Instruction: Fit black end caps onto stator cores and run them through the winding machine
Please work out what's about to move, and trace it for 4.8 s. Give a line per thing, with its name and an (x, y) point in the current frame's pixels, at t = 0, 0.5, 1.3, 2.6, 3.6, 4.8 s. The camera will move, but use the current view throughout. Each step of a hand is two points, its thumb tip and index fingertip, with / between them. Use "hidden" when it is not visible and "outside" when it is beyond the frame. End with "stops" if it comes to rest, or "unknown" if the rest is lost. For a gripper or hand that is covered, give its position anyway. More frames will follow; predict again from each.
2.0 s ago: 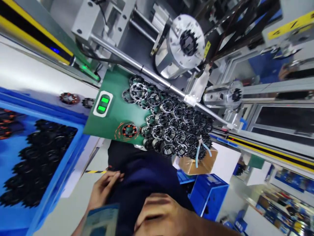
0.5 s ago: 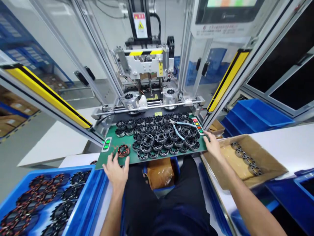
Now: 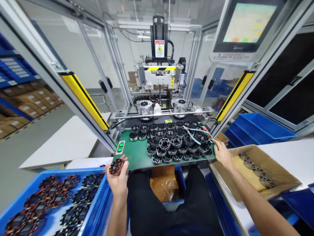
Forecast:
copper-wound stator: (116, 167) (131, 212) hidden (162, 198) (170, 192) (169, 202)
left hand: (127, 160)/(121, 162) (149, 218)/(136, 195) unknown
right hand: (214, 144)/(211, 140) (219, 147)/(221, 144) (172, 215)/(164, 195) unknown

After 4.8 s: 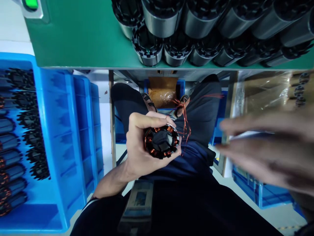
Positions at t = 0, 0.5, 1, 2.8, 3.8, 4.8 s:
copper-wound stator: (161, 141) (166, 138) (167, 138) (185, 137) (192, 153) hidden
left hand: (193, 162)/(170, 124) (198, 162)/(175, 123) (193, 158)/(177, 122) unknown
right hand: (222, 144)/(216, 130) (203, 150)/(192, 142) unknown

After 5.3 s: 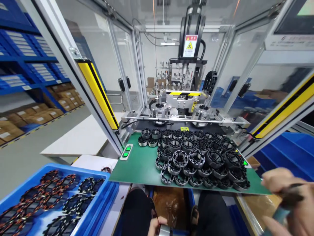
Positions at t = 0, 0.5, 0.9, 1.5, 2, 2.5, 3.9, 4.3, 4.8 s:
copper-wound stator: hidden outside outside (174, 232) (170, 233) outside hidden outside outside
wire cutters with light blue handles: (285, 206) outside outside (206, 221) outside outside (196, 232) outside outside
right hand: (254, 204)/(256, 186) (189, 232)/outside outside outside/(194, 229) outside outside outside outside/(180, 232) outside/(184, 233)

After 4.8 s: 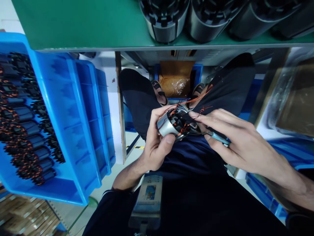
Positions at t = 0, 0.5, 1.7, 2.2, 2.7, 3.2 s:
copper-wound stator: (172, 123) (177, 124) (178, 123) (181, 125) (185, 124) (188, 134)
wire cutters with light blue handles: (210, 132) (207, 133) (207, 125) (207, 128) (206, 127) (216, 146)
left hand: (173, 140)/(175, 108) (179, 135)/(179, 107) (180, 133)/(172, 115) (182, 136)/(177, 122) (182, 125)/(179, 122) (213, 166)/(171, 120)
right hand: (208, 134)/(186, 113) (202, 132)/(187, 119) (204, 126)/(188, 111) (204, 127)/(186, 110) (202, 124)/(186, 111) (190, 150)/(204, 151)

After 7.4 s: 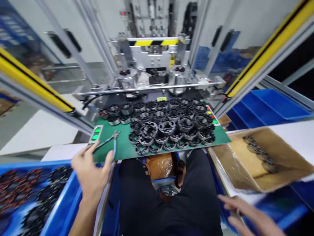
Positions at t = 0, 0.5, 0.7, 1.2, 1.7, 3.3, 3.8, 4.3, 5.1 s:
stator core with black end caps: (149, 132) (149, 132) (148, 131) (149, 132) (154, 128) hidden hidden hidden hidden
left hand: (114, 151)/(102, 141) (155, 139)/(142, 127) (156, 134)/(141, 122) (157, 134)/(144, 127) (161, 131)/(148, 123) (202, 126)/(198, 121) (216, 132)/(215, 120) (270, 150)/(259, 141) (276, 142)/(271, 141)

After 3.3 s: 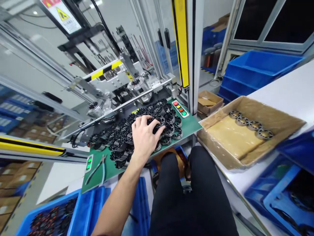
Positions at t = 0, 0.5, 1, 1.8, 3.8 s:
black plastic end cap: hidden hidden hidden outside (150, 183)
left hand: (163, 126)/(158, 123) (170, 128)/(165, 119) (249, 119)/(239, 113) (252, 109)/(249, 108) unknown

